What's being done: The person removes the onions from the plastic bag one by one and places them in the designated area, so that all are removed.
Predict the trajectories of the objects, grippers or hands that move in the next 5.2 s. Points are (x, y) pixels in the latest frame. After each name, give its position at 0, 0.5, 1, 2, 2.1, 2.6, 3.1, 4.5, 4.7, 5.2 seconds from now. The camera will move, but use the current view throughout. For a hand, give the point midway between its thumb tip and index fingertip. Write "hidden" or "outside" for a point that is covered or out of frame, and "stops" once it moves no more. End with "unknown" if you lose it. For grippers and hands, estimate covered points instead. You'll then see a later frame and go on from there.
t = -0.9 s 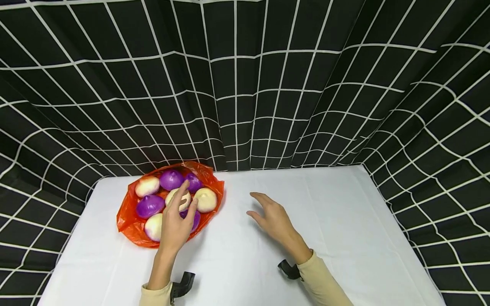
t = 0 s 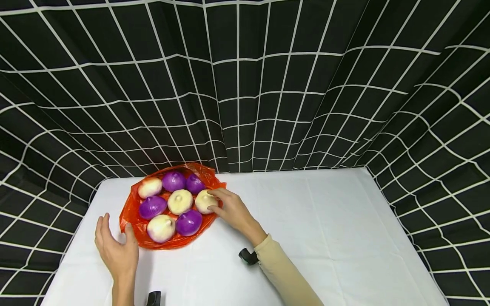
white onion: (206, 201) (206, 201) (206, 202) (211, 191) (214, 190) (229, 180) (244, 178) stops
left hand: (122, 219) (128, 229) (132, 230) (133, 232) (134, 233) (135, 234) stops
right hand: (212, 200) (208, 203) (211, 202) (217, 193) (221, 191) (236, 182) (251, 178) (244, 180) (237, 182) (206, 209)

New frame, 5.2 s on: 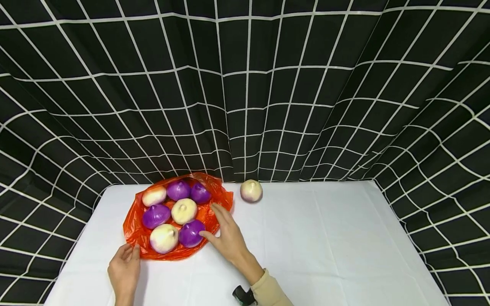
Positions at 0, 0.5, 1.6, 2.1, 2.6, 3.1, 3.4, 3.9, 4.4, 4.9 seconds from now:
purple onion: (192, 234) (192, 233) (201, 225) (216, 216) (230, 208) (249, 200) (262, 196) (274, 191) stops
right hand: (210, 218) (195, 232) (206, 226) (223, 218) (236, 210) (255, 202) (267, 198) (279, 192) stops

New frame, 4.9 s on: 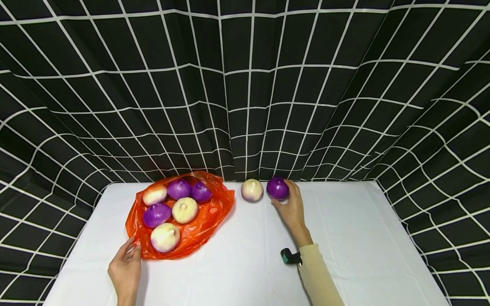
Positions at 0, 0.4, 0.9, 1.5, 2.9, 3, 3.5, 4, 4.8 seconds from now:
white onion: (165, 237) (165, 237) (165, 237) (165, 237) (165, 237) (165, 237) (172, 227) (184, 215) (210, 210)
right hand: (283, 190) (282, 188) (255, 190) (209, 210) (171, 237) (172, 236) (178, 226) (188, 215) (215, 209)

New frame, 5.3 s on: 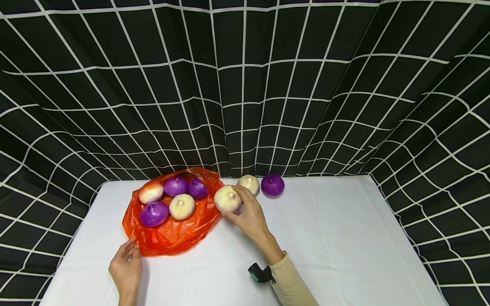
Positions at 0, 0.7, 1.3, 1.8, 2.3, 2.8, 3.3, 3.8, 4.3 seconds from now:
white onion: (228, 200) (266, 188) (293, 182) (299, 183) stops
right hand: (233, 199) (270, 187) (298, 182) (306, 182) (304, 181) (306, 174) (277, 173) (236, 186) (212, 196)

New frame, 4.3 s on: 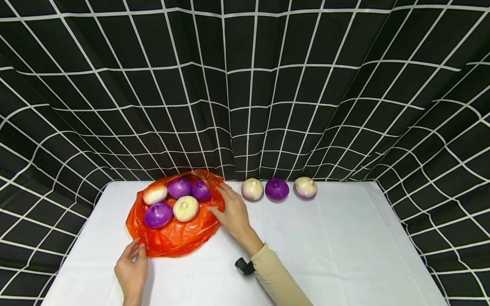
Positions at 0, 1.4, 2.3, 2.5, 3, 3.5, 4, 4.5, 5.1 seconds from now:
white onion: (186, 208) (184, 211) (194, 207) (194, 208) (204, 207) (208, 204) (220, 201) (239, 196) (273, 188)
right hand: (216, 199) (188, 210) (197, 209) (198, 209) (207, 209) (212, 205) (225, 202) (245, 197) (278, 188)

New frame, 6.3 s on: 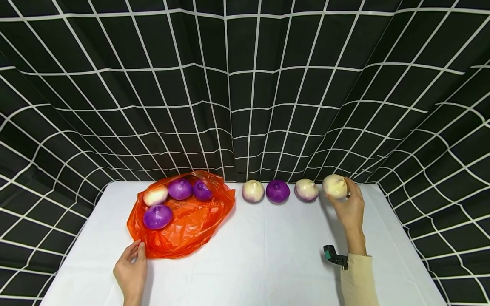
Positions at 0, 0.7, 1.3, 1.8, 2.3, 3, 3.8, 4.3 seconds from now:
right hand: (341, 187) (338, 189) (336, 186) (298, 177) (249, 187) (180, 212) (161, 215) (164, 215)

